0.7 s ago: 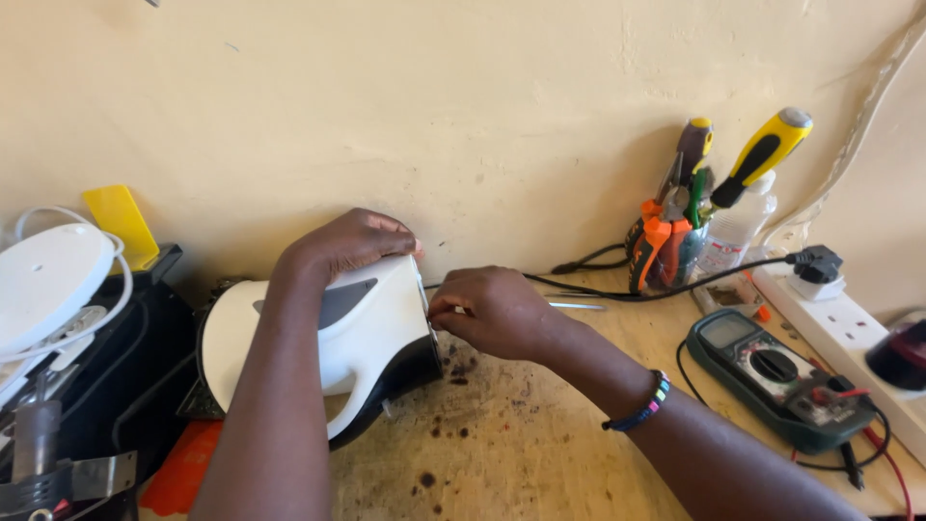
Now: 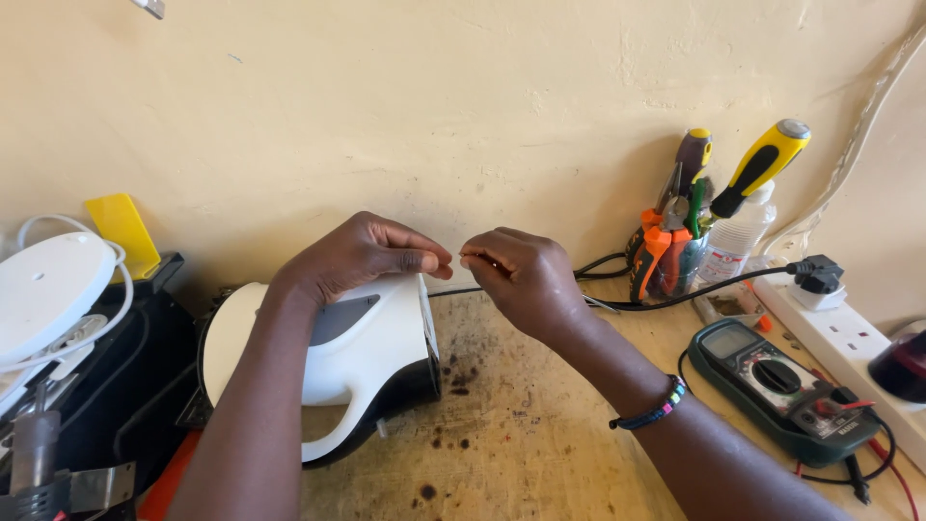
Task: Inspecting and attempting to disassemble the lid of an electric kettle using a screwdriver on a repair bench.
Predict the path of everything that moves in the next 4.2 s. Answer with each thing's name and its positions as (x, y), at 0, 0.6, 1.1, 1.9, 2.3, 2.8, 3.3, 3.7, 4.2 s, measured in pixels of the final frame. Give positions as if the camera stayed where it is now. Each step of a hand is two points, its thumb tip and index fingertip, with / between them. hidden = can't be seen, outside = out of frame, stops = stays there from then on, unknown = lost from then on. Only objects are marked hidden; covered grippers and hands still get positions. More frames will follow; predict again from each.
white and black electric kettle: (336, 356) (336, 356) (339, 351) (341, 331) stops
red-handled screwdriver: (586, 298) (558, 272) (517, 281) (532, 254) (531, 253) (527, 257) (526, 253) (525, 255) (527, 266)
left hand: (443, 266)/(450, 254) (442, 272)/(444, 267) (430, 260)/(428, 261) (392, 231)/(395, 232) (387, 227)/(392, 228) (383, 225)/(388, 225) (385, 225)/(387, 217) stops
right hand: (468, 257)/(456, 256) (458, 260)/(450, 267) (540, 254)/(533, 246) (557, 221)/(574, 220) (557, 222)/(574, 221) (560, 198)/(558, 232) (561, 219)/(546, 216) (562, 229)/(551, 218) (564, 212)/(556, 221)

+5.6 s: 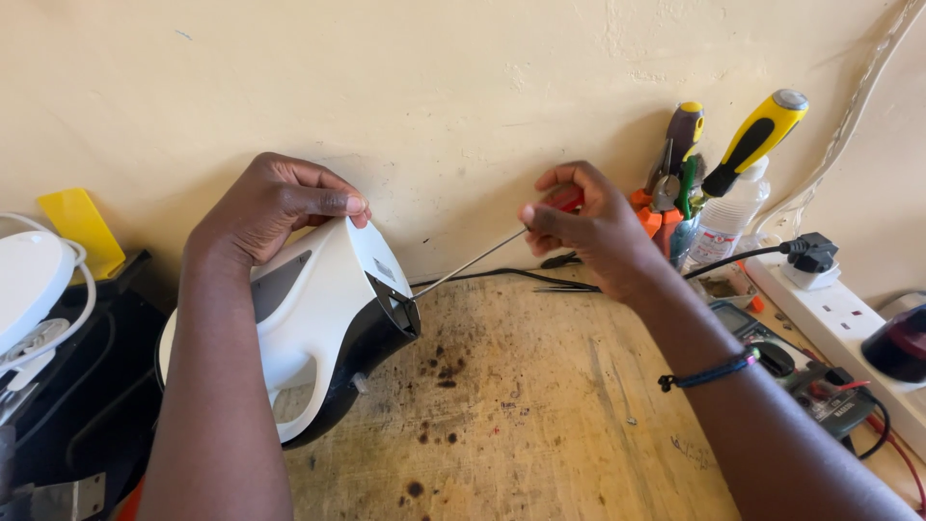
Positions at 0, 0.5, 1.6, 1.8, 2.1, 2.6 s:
red-handled screwdriver: (506, 242) (535, 208) (533, 194) (531, 195) (527, 194) (537, 174)
small screw: hidden (422, 255) (420, 213) (418, 213) hidden hidden
left hand: (364, 212)/(365, 203) (376, 220)/(380, 209) (416, 230)/(420, 213) (415, 230)/(420, 215) (414, 225)/(420, 216) (398, 218)/(401, 223)
right hand: (526, 214)/(541, 181) (575, 170)/(587, 154) (577, 162)/(588, 162) (574, 163)/(585, 166) (568, 164)/(580, 168) (590, 155)/(608, 159)

